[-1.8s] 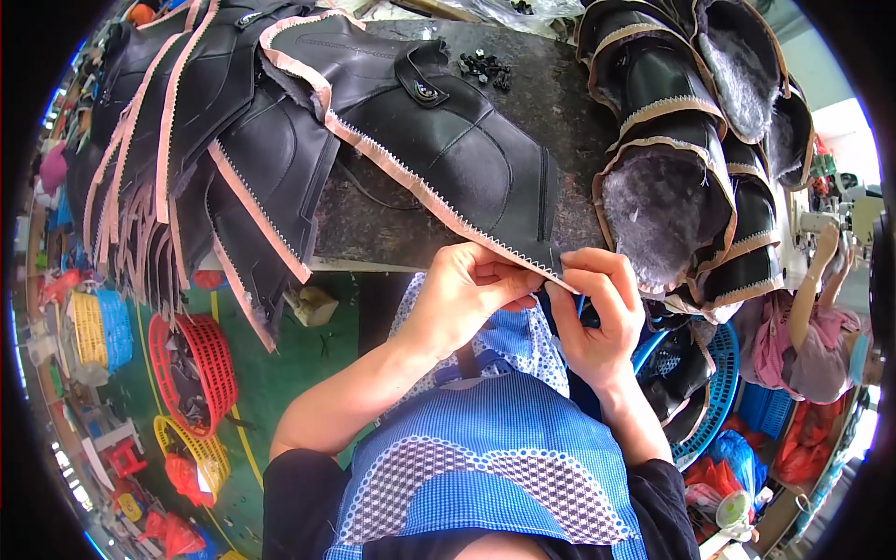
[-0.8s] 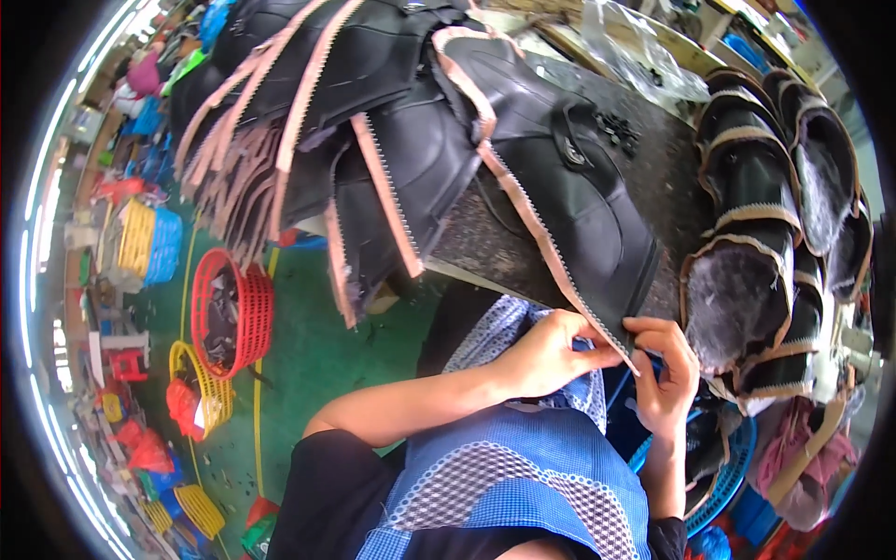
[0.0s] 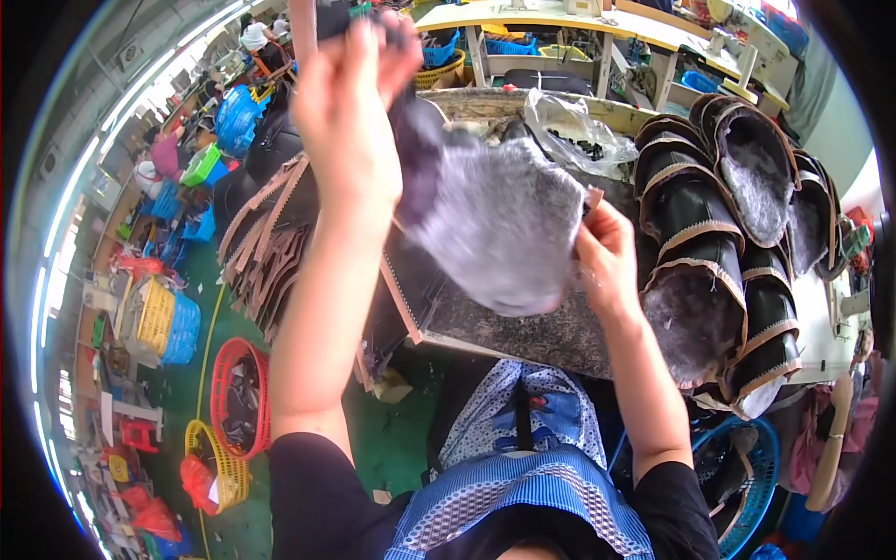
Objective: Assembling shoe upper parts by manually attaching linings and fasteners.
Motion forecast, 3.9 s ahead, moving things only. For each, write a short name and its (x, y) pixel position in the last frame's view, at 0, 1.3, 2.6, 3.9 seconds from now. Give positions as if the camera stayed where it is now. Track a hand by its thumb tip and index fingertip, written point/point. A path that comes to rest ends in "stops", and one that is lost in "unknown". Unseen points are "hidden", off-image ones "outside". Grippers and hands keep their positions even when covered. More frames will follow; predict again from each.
black fur-lined boot upper: (476, 203) (508, 287) (482, 306) (473, 320)
left hand: (357, 27)/(375, 49) (519, 333)/(531, 325) (479, 339)/(474, 341) (470, 334)/(476, 335)
right hand: (567, 221)/(559, 216) (541, 334)/(530, 337) (493, 331)/(490, 323) (496, 321)/(509, 315)

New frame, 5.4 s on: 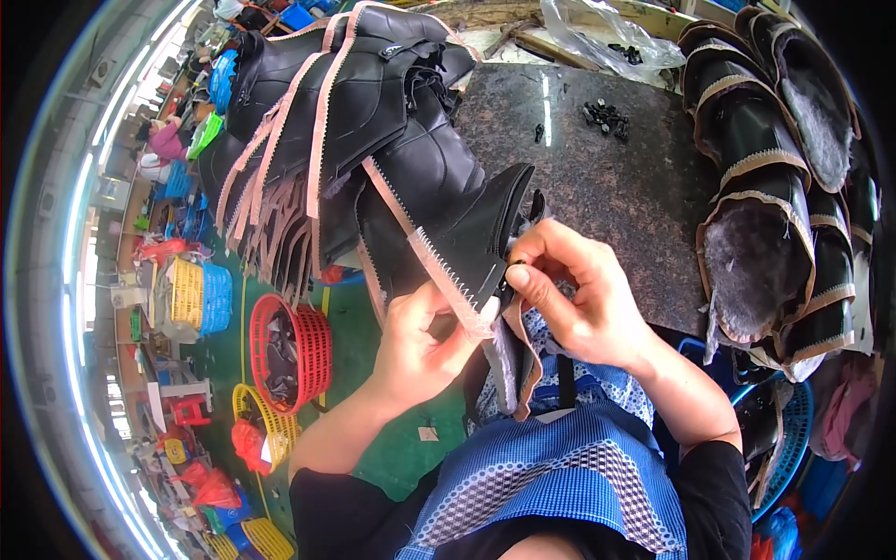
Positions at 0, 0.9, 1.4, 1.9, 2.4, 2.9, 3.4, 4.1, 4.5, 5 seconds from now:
black fur-lined boot upper: (483, 266) (475, 306) (422, 295) (450, 290) (473, 24) (620, 27) (617, 48) stops
black fur-lined boot upper: (364, 98) (364, 98) (364, 98) (364, 98) (364, 98) (364, 98) (380, 102) (511, 147) (519, 153) (521, 152)
small black zipper slider: hidden hidden hidden hidden hidden hidden (624, 140) (601, 270) (619, 304) (629, 314)
left hand: (493, 311)/(494, 295) (492, 313)/(485, 270) (406, 288)/(480, 263) (417, 227)/(476, 189) outside (636, 52)/(616, 43) (351, 129)/(333, 97) (597, 274)/(603, 267) (612, 318)/(616, 315) (575, 274)/(570, 264)
right hand: (514, 276)/(527, 272) (525, 247)/(538, 241) (587, 250)/(523, 225) (558, 204)/(571, 199) (639, 207)/(637, 195) (631, 139)/(637, 138) (626, 132)/(628, 144) (615, 270)/(606, 262) (631, 297)/(627, 297) (634, 307)/(629, 307)

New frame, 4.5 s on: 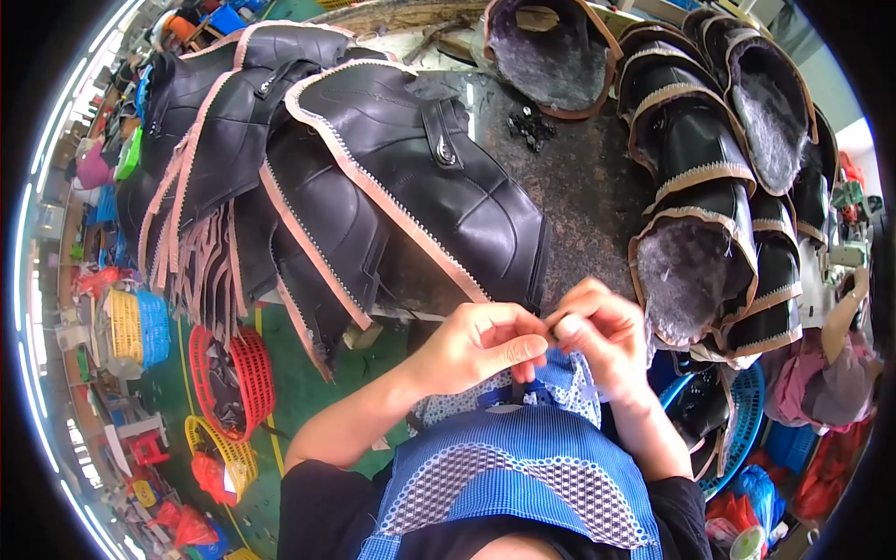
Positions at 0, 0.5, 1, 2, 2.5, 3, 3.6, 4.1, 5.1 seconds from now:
black fur-lined boot upper: (437, 182) (439, 181) (449, 180) (492, 163) (487, 165) (464, 161) outside (446, 163) (469, 266)
small black zipper slider: (550, 335) (561, 339) (567, 323) (603, 308) (595, 286) (591, 289) hidden hidden (464, 261)
left hand: (543, 352)/(547, 344) (503, 298)/(497, 289) (521, 319)/(519, 312) (586, 295)/(596, 269) (583, 307)/(589, 287) (584, 305)/(582, 295) unknown
right hand: (562, 327)/(558, 327) (566, 332)/(561, 331) (577, 313)/(568, 312) (609, 322)/(620, 303) (610, 293)/(619, 277) (602, 295)/(608, 281) (521, 184)/(585, 78) (522, 196)/(530, 173) (535, 296)/(513, 295)

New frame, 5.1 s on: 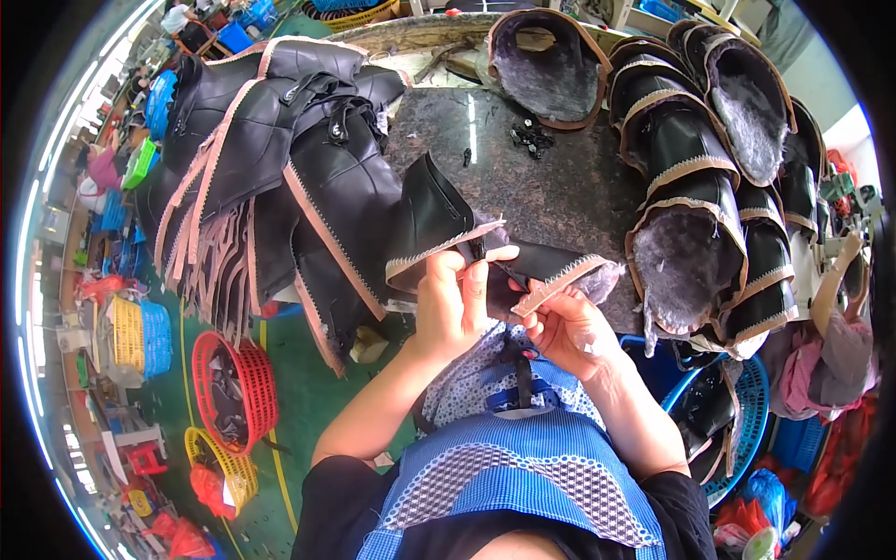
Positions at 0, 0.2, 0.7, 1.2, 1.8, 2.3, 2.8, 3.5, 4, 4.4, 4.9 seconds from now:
black fur-lined boot upper: (483, 252) (483, 254) (510, 231) (508, 229) (509, 236) (512, 233) (519, 260) (468, 273) (473, 276) (500, 304) (488, 103)
small black zipper slider: (477, 249) (480, 255) (489, 270) (482, 273) (479, 275) (487, 265) (506, 248) (475, 280) (485, 266) (549, 237) hidden
left hand: (482, 265)/(471, 257) (478, 266)/(467, 274) (482, 296)/(485, 295) (480, 297)/(482, 285) (474, 289)/(470, 291) (482, 271)/(482, 264) (502, 265)/(494, 254) (467, 307)/(463, 300) (462, 314)/(464, 302) (512, 385)/(531, 360) (491, 86)/(498, 86)
right hand: (541, 286)/(521, 286) (537, 283)/(512, 295) (514, 241)/(497, 235) (508, 241)/(498, 238) (495, 280)/(489, 268) (498, 271)/(496, 272) (529, 257)/(551, 239) (480, 276)/(497, 278) (488, 267)/(504, 272) (556, 234)/(574, 233) (509, 150)/(522, 120)

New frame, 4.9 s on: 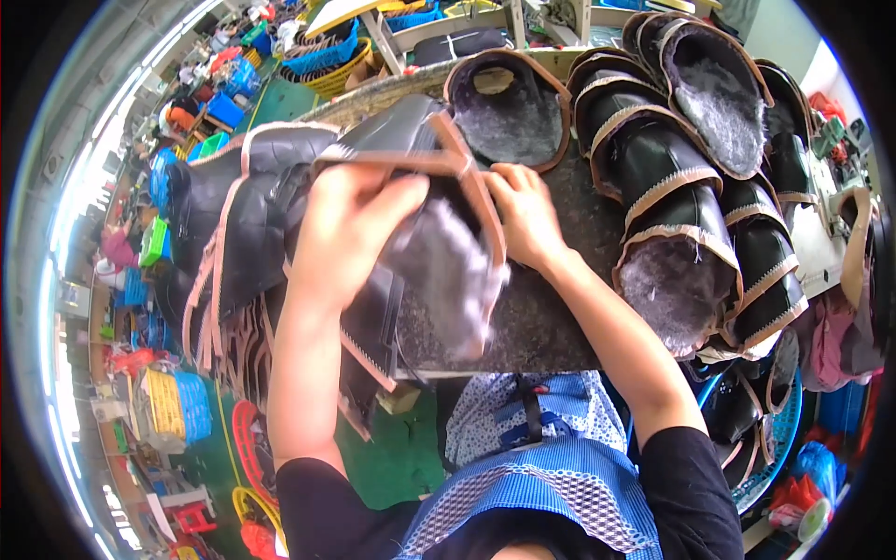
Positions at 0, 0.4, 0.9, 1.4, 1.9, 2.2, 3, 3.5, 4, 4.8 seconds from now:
black fur-lined boot upper: (420, 210) (534, 117) (537, 141) (515, 147) stops
black fur-lined boot upper: (255, 231) (255, 231) (255, 231) (255, 231) (255, 225) (327, 285) (337, 270) (337, 270) (341, 270) (351, 255)
small black zipper slider: hidden hidden hidden hidden hidden hidden (465, 272) (484, 366) (518, 340) (525, 292)
left hand: (422, 187)/(434, 179) (541, 84)/(527, 97) (535, 160)/(526, 122) (440, 178)/(434, 145) (234, 242)/(239, 235) (385, 339)/(367, 327) (432, 347)/(427, 323) (468, 373)/(489, 366) (420, 345)/(416, 339) (460, 301)/(469, 292)
right hand: (479, 212)/(484, 180) (475, 236)/(475, 227) (493, 241)/(487, 225) (465, 243)/(456, 221) (460, 207)/(455, 203) (464, 241)/(453, 231) (477, 282)/(476, 270) (490, 366)/(490, 364) (520, 326)/(518, 333) (535, 290)/(530, 283)

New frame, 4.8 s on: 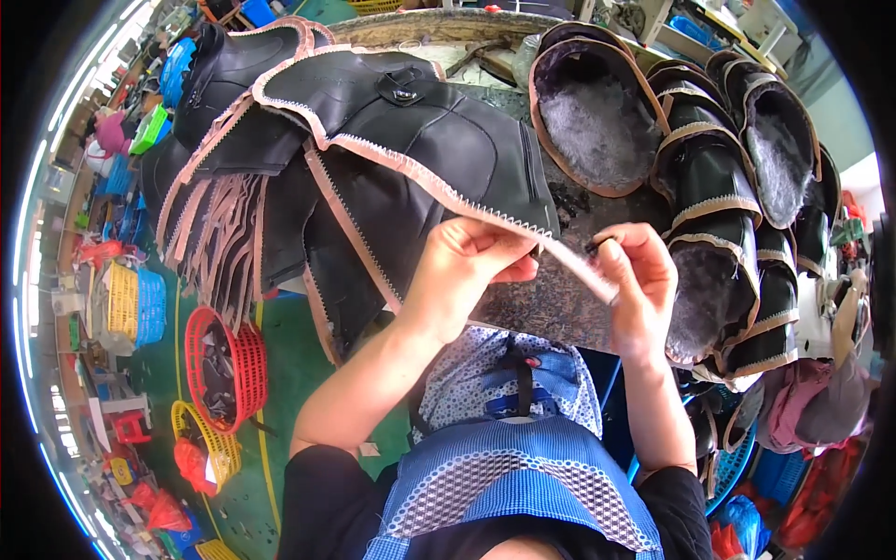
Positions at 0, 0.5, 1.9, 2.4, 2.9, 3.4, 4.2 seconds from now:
black fur-lined boot upper: (434, 140) (438, 131) (449, 130) (518, 243) (526, 227) (520, 242) (514, 262)
small black zipper slider: (592, 248) (562, 249) hidden (461, 139) (505, 171) (504, 216) hidden
left hand: (525, 236)/(534, 229) (550, 240)/(554, 223) unknown
right hand: (603, 249)/(599, 240) (573, 259)/(577, 239) (544, 146)/(549, 142) (580, 236)/(585, 190) (583, 232)/(572, 208) (535, 260)/(541, 257) (504, 259)/(484, 254)

